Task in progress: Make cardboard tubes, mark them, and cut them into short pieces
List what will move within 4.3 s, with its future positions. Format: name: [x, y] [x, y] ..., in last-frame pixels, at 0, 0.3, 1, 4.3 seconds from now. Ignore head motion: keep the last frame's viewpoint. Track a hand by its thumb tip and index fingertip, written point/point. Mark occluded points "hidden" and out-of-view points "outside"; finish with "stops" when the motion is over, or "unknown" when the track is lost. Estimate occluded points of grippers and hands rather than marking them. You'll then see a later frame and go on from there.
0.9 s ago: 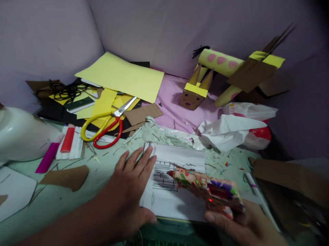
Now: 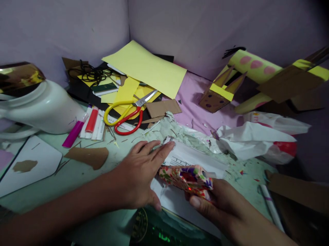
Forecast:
colorful patterned hot glue gun: [188, 178] [187, 178] [193, 186] [245, 215]
left hand: [164, 206]/[174, 143] [164, 205]/[173, 143] [165, 202]/[173, 145] [158, 197]/[174, 145]
right hand: [187, 194]/[183, 197] [186, 193]/[183, 197] [194, 202]/[186, 205] [251, 237]/[237, 231]

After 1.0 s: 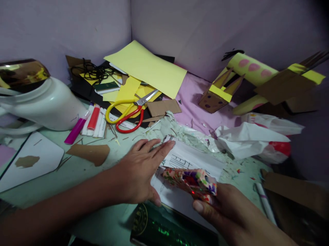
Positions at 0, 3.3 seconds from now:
colorful patterned hot glue gun: [192, 182] [241, 211]
left hand: [165, 198]/[173, 143] [157, 194]/[174, 143]
right hand: [193, 197]/[185, 200] [246, 231]/[233, 226]

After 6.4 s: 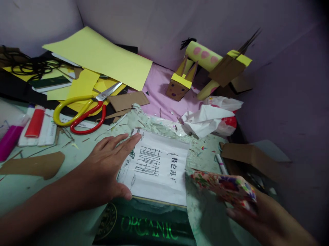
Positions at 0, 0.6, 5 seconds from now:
printed carton cardboard sheet with brown back: [150, 193] [153, 187] hidden
left hand: [127, 183]/[139, 134] [120, 179]/[138, 135] unknown

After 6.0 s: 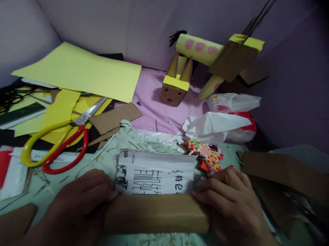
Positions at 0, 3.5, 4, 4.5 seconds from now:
printed carton cardboard sheet with brown back: [156, 193] [143, 189] [143, 189] [159, 193]
left hand: [105, 194]/[112, 206] [114, 231]/[124, 176] [114, 232]/[124, 179] outside/[138, 190]

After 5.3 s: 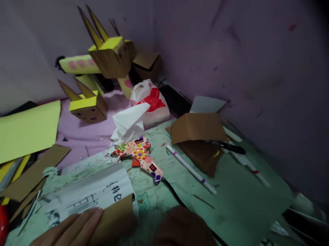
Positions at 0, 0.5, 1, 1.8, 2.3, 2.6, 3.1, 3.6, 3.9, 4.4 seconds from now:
printed carton cardboard sheet with brown back: hidden hidden [89, 205] [86, 221] [86, 222] [85, 224] [79, 229] [83, 224] [85, 217] outside
right hand: [159, 231]/[158, 244] outside outside/[83, 226] outside/[94, 218] [102, 244]/[95, 222] [104, 243]/[92, 225] outside/[91, 227] [107, 244]/[91, 225] [106, 239]/[85, 222] outside

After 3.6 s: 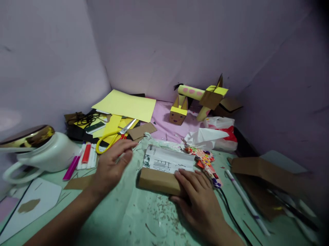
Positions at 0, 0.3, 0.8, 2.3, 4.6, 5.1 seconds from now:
printed carton cardboard sheet with brown back: [166, 172] [162, 170] [191, 157] [159, 165] [161, 178] [168, 186]
left hand: [134, 153]/[138, 146] [126, 145]/[132, 148] [119, 145]/[127, 141] [146, 177]/[149, 168] [137, 165]/[137, 161] unknown
right hand: [174, 193]/[174, 175] [170, 191]/[161, 172] [183, 191]/[182, 164] [174, 176]/[160, 168] [191, 192]/[194, 188] [191, 197]/[185, 187]

